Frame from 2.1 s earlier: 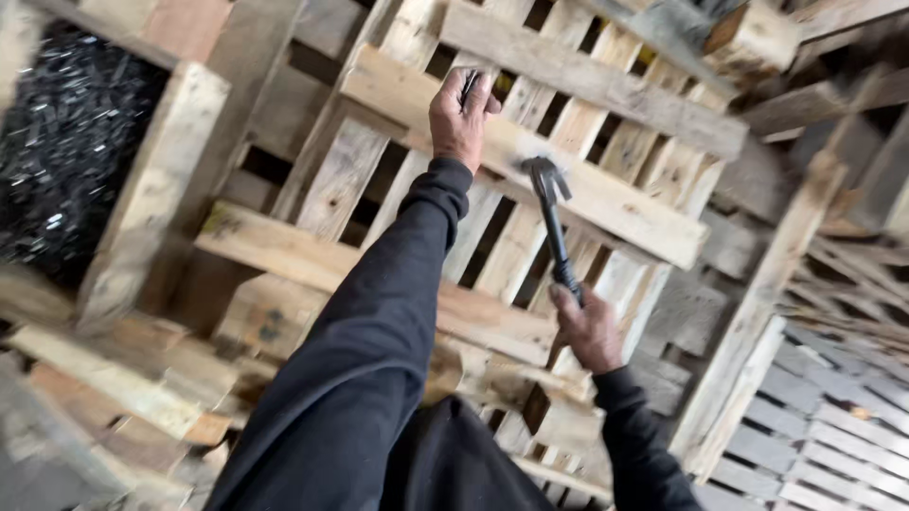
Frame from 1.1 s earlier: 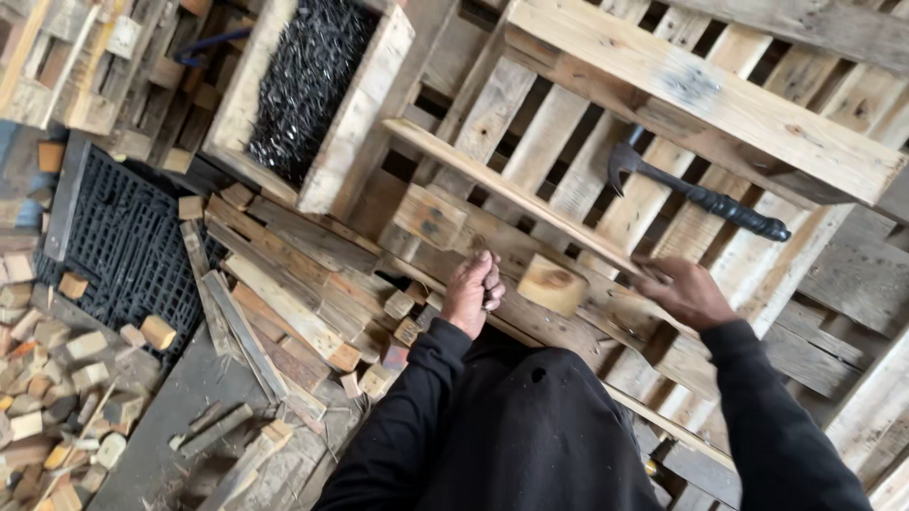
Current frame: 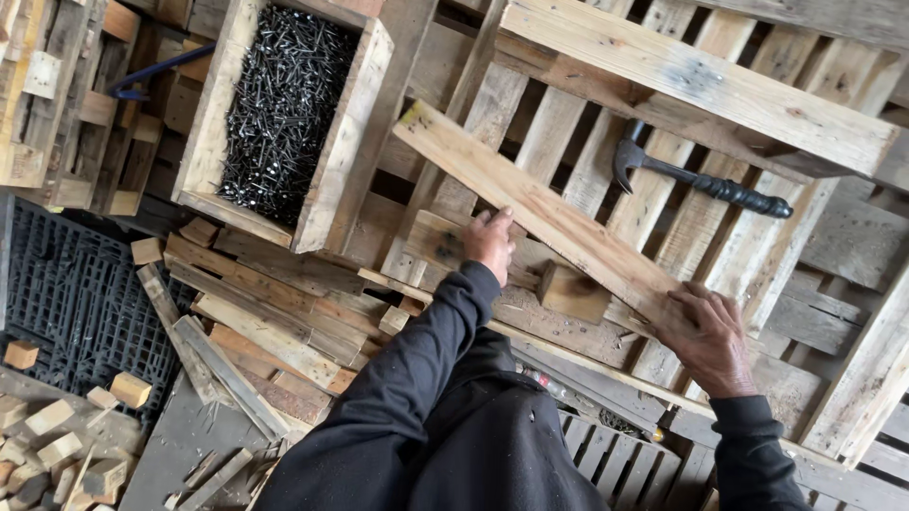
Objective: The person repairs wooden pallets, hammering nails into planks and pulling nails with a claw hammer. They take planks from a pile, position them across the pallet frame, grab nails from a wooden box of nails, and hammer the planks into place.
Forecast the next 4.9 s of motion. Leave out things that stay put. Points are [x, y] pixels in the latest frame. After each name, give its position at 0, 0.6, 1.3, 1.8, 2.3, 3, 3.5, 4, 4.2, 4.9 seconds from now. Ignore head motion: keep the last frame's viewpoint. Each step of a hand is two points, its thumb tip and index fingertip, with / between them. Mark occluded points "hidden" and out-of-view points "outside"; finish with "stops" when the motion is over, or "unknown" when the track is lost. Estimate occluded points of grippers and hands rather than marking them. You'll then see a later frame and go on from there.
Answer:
claw hammer with black grip: [696, 180] [696, 180] [696, 180] [696, 180] [696, 180] [696, 180] [676, 214] [730, 503] outside [665, 461]
pale wooden plank with yellow-marked end: [554, 223] [561, 301] [566, 294] [556, 298] [554, 299] [545, 299] stops
handful of dark nails: hidden hidden hidden hidden hidden [624, 320] [629, 305] [651, 386] [647, 408] [695, 356]
left hand: [511, 204]/[509, 214] [513, 315]/[504, 327] [524, 290]/[513, 303] [521, 303]/[517, 304] [514, 303]/[507, 304] [631, 291]/[646, 292] [642, 276]/[647, 285] [664, 350]/[667, 359] [662, 375]/[661, 385] [719, 364]/[717, 354]
right hand: [651, 333]/[674, 294] [691, 399]/[735, 374] [754, 375]/[751, 369] [739, 384]/[736, 380] [738, 390]/[732, 379] [702, 244]/[716, 219] [709, 254]/[722, 254] outside outside [646, 487]/[640, 480]

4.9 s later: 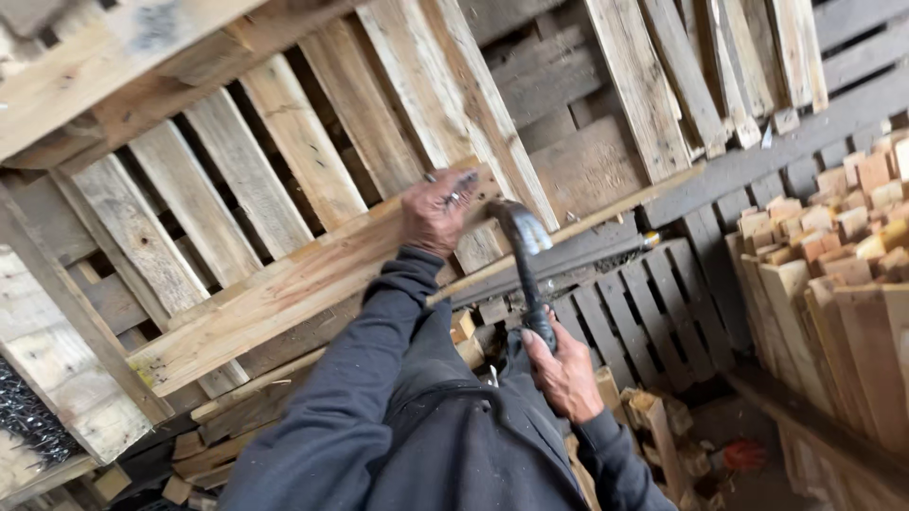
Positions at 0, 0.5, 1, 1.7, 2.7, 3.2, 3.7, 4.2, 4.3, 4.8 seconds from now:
claw hammer with black grip: [533, 295] [566, 266] [636, 195] outside [701, 102] [585, 193] [537, 230] [531, 263] [529, 261] [531, 271]
handful of dark nails: [454, 196] [461, 177] [419, 157] [415, 157] [412, 142] [406, 137] [394, 144] [415, 224] [410, 229] [428, 244]
left hand: [476, 183]/[473, 174] [486, 182]/[486, 171] [419, 146]/[425, 136] [412, 142]/[409, 128] [395, 120]/[418, 125] [400, 124]/[411, 128] [398, 126]/[403, 129] [399, 191]/[409, 193] [398, 197]/[407, 202] [423, 212]/[430, 213]
right hand: [527, 335]/[532, 328] [560, 311]/[561, 318] [618, 286]/[603, 286] outside [666, 205]/[677, 188] [591, 235]/[589, 247] [542, 278]/[551, 294] [532, 308]/[535, 313] [535, 312]/[537, 321] [526, 319]/[529, 328]

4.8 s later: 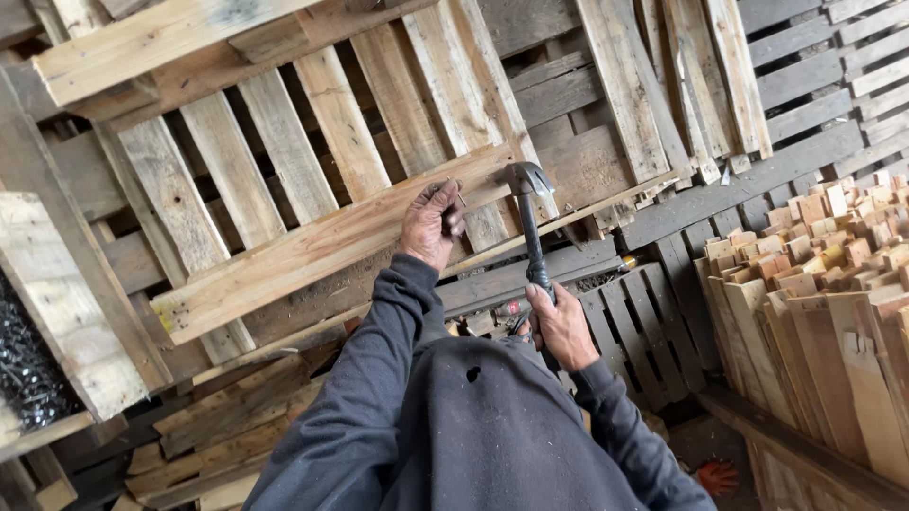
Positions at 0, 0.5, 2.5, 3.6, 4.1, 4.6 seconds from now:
claw hammer with black grip: [534, 250] [525, 269] outside [700, 156] [500, 290] [494, 250]
handful of dark nails: [449, 216] [444, 181] [420, 138] [414, 140] [420, 179] [337, 214]
left hand: [447, 185]/[451, 189] [473, 181]/[471, 175] [424, 127]/[424, 142] [422, 133]/[422, 143] [430, 166]/[433, 160] [411, 148]/[413, 141]
right hand: [531, 290]/[530, 303] [516, 305]/[514, 313] [903, 239]/[874, 224] [615, 270]/[598, 256] [498, 329]/[501, 330] [505, 272]/[517, 279]

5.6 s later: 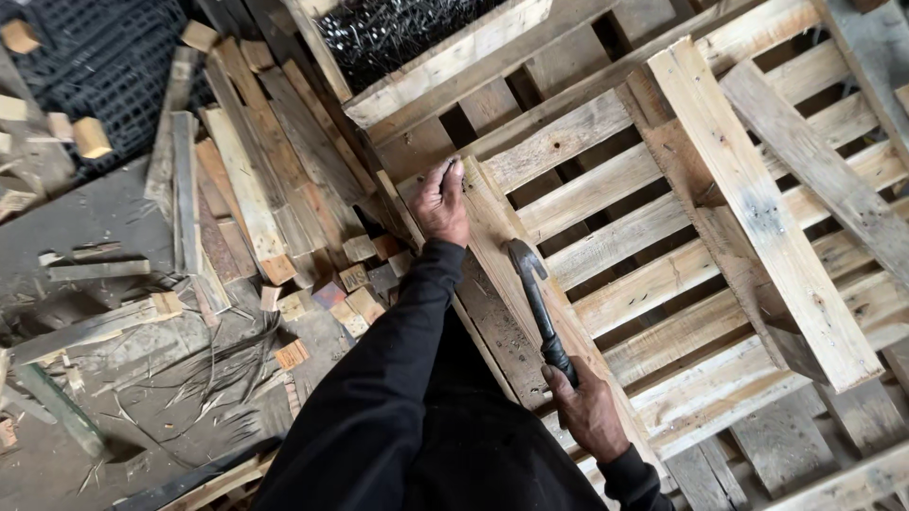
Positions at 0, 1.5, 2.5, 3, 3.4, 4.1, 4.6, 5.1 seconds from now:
claw hammer with black grip: [544, 324] [540, 227] [509, 229] [519, 226] [478, 259] [536, 273] [797, 249] [790, 156]
handful of dark nails: [447, 176] [456, 179] [491, 242] [495, 242] hidden hidden hidden hidden
left hand: [456, 166]/[457, 158] [478, 170]/[477, 160] [507, 225]/[502, 221] [511, 227]/[490, 213] [515, 229]/[489, 209] [497, 211]/[472, 203] [489, 207]/[458, 195] [491, 204]/[459, 193]
right hand: [547, 372]/[552, 379] [538, 272]/[540, 289] [536, 262]/[556, 235] [548, 260]/[569, 239] [519, 267]/[539, 248] [538, 317]/[550, 317] [612, 253]/[597, 231] [716, 210]/[645, 181]

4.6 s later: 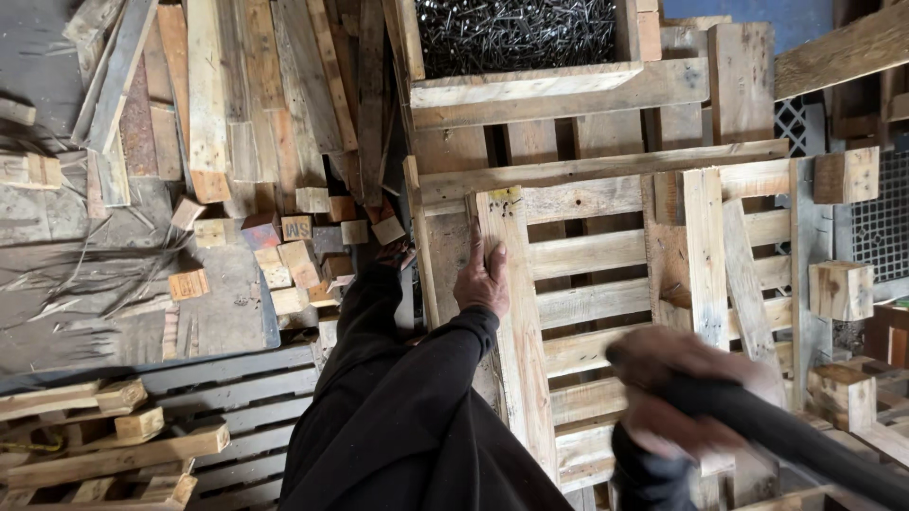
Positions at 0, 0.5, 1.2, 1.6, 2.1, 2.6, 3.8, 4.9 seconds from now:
claw hammer with black grip: [810, 440] [843, 386] [537, 279] [630, 296] [527, 352] [503, 351] [502, 351] [559, 364]
handful of dark nails: hidden hidden hidden hidden [451, 284] [450, 284] [478, 230] [506, 176]
left hand: [502, 247]/[474, 221] [504, 245]/[475, 220] [494, 240]/[478, 221] [484, 240]/[476, 239] [441, 249]/[455, 251] [450, 254]/[457, 258] [492, 235]/[499, 230] [515, 162]/[518, 162]
right hand: [659, 375]/[646, 348] [773, 395]/[716, 339] [560, 303]/[547, 309] [601, 312]/[575, 300] [518, 387]/[513, 391] [488, 378]/[480, 383] [481, 382]/[472, 386] [531, 384]/[519, 376]

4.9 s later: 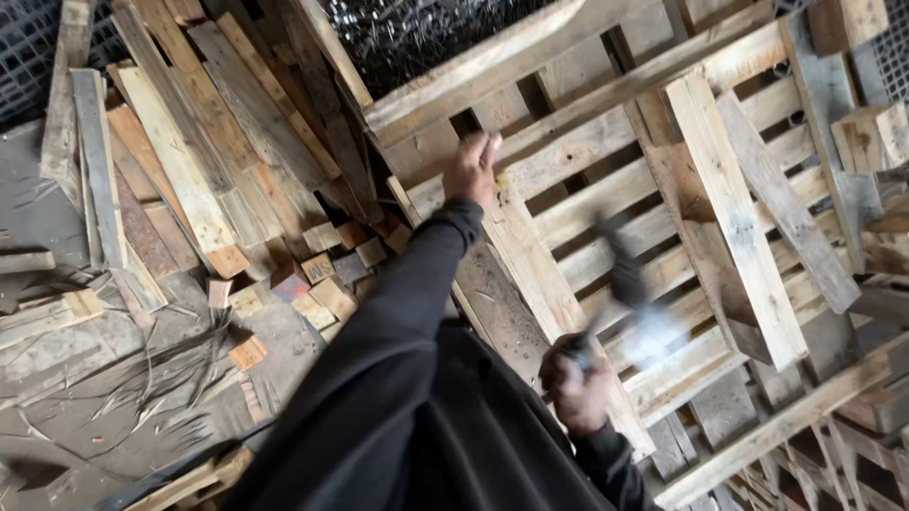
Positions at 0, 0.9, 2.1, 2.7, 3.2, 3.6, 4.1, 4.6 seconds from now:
claw hammer with black grip: [596, 319] [874, 440] [525, 315] [600, 421] [603, 431] [650, 450] [691, 436] [740, 451]
handful of dark nails: [483, 149] [473, 139] hidden [536, 313] [547, 326] [554, 337] [560, 266] [564, 267]
left hand: [487, 132]/[490, 130] [483, 118]/[477, 127] [461, 163]/[463, 161] [561, 321]/[552, 307] [565, 335]/[563, 326] [577, 339]/[577, 329] [580, 262]/[570, 263] [583, 262]/[573, 260]
right hand: [575, 349]/[562, 342] [825, 431]/[762, 356] [531, 358]/[527, 364] [582, 469]/[576, 455] [588, 476]/[576, 462] [631, 493]/[612, 471] [662, 476]/[624, 483] [684, 486]/[661, 472]

